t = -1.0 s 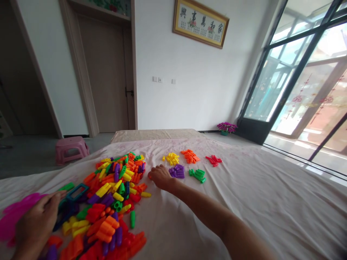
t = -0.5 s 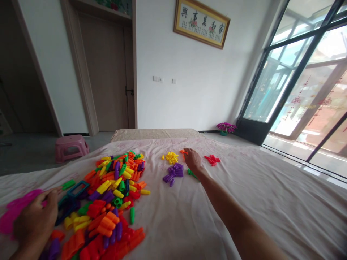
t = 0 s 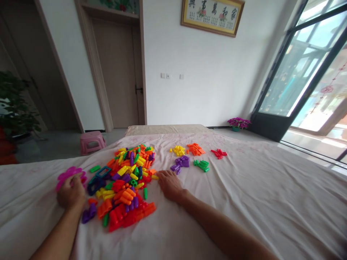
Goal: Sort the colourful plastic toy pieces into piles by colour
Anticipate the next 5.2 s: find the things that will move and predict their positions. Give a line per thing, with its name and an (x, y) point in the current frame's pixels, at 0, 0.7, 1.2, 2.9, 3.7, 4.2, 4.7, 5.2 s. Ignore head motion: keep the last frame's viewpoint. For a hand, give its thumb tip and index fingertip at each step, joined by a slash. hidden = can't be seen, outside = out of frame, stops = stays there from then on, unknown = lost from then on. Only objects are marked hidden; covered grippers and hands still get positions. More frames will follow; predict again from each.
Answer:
heap of mixed colourful toy pieces: (124, 182) (130, 172) (134, 170) stops
red double toy piece: hidden hidden (161, 185) (161, 185) (164, 179) (199, 152) (223, 152) hidden
left hand: (78, 176)/(80, 174) (142, 207)/(130, 183) (136, 178)/(132, 167) (111, 176)/(111, 172) (115, 177)/(114, 171) stops

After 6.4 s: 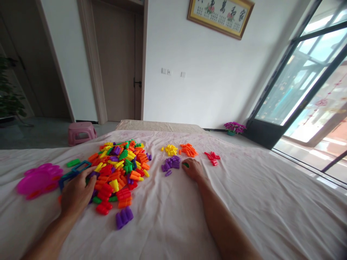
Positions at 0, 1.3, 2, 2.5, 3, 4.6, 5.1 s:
yellow toy peg: (146, 173) (168, 150) hidden hidden hidden hidden hidden
orange toy piece: (145, 166) (145, 166) (145, 167) (168, 151) hidden hidden hidden
orange toy piece: hidden (138, 173) (138, 173) (138, 173) (138, 173) hidden (180, 149)
yellow toy peg: hidden (136, 178) (136, 178) (136, 178) (136, 178) (136, 178) (136, 187)
right hand: (184, 166)/(183, 164) (169, 155)/(168, 153) (145, 172)/(144, 167) (171, 153)/(169, 151) unknown

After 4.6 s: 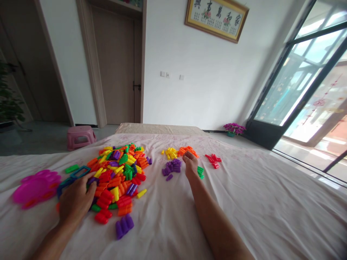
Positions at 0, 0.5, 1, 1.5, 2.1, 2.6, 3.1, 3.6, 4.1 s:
yellow toy peg: (142, 194) (137, 195) (155, 163) hidden hidden hidden hidden hidden hidden
purple double toy piece: (132, 190) (132, 190) (132, 190) (132, 190) (148, 170) (172, 163) (174, 178) stops
red toy piece: hidden hidden (140, 177) (140, 177) (140, 177) (140, 177) (140, 177) (163, 157) hidden

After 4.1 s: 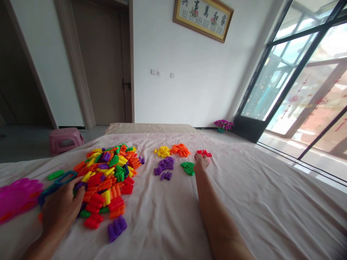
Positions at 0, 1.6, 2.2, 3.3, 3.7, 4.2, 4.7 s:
red toy piece: (127, 189) hidden (200, 154) hidden hidden hidden hidden
red double toy piece: (129, 182) (129, 182) (129, 182) (135, 175) (174, 156) (212, 166) (212, 166)

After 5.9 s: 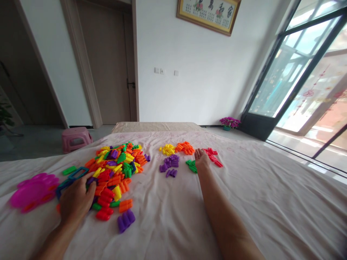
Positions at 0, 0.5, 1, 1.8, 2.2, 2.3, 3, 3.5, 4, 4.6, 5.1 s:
orange multi-peg toy piece: hidden (125, 186) (125, 186) (124, 192) (124, 192) (125, 192) (155, 161) (179, 150) (185, 152) (186, 153) (185, 155)
right hand: (200, 151)/(201, 149) (166, 157)/(165, 154) (144, 184)/(139, 177) (123, 204)/(120, 188) (124, 205)/(124, 196) (124, 206)/(124, 197) (155, 165)/(154, 160) (178, 151)/(179, 148) (186, 153)/(186, 147) (185, 156)/(184, 151) (183, 156)/(184, 151)

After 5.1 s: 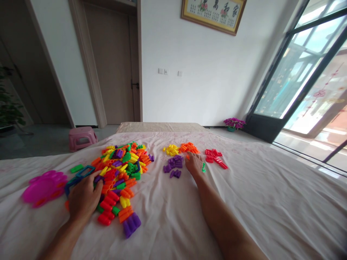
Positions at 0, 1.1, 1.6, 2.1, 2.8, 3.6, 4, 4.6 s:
orange toy peg: hidden hidden hidden hidden (143, 167) (171, 151) (184, 150) hidden
yellow toy peg: hidden hidden hidden hidden hidden (145, 178) (145, 178) (129, 178)
left hand: (100, 179)/(99, 172) (100, 179)/(99, 172) (100, 179)/(100, 172) (100, 179)/(99, 171) (100, 179)/(100, 172) (100, 179)/(100, 172) (101, 179)/(100, 171) (114, 182)/(118, 173)
right hand: (187, 157)/(188, 152) (172, 163)/(167, 162) (171, 163)/(166, 160) (146, 184)/(141, 174) (143, 174)/(144, 169) (172, 153)/(172, 148) (184, 151)/(185, 147) (137, 176)/(137, 169)

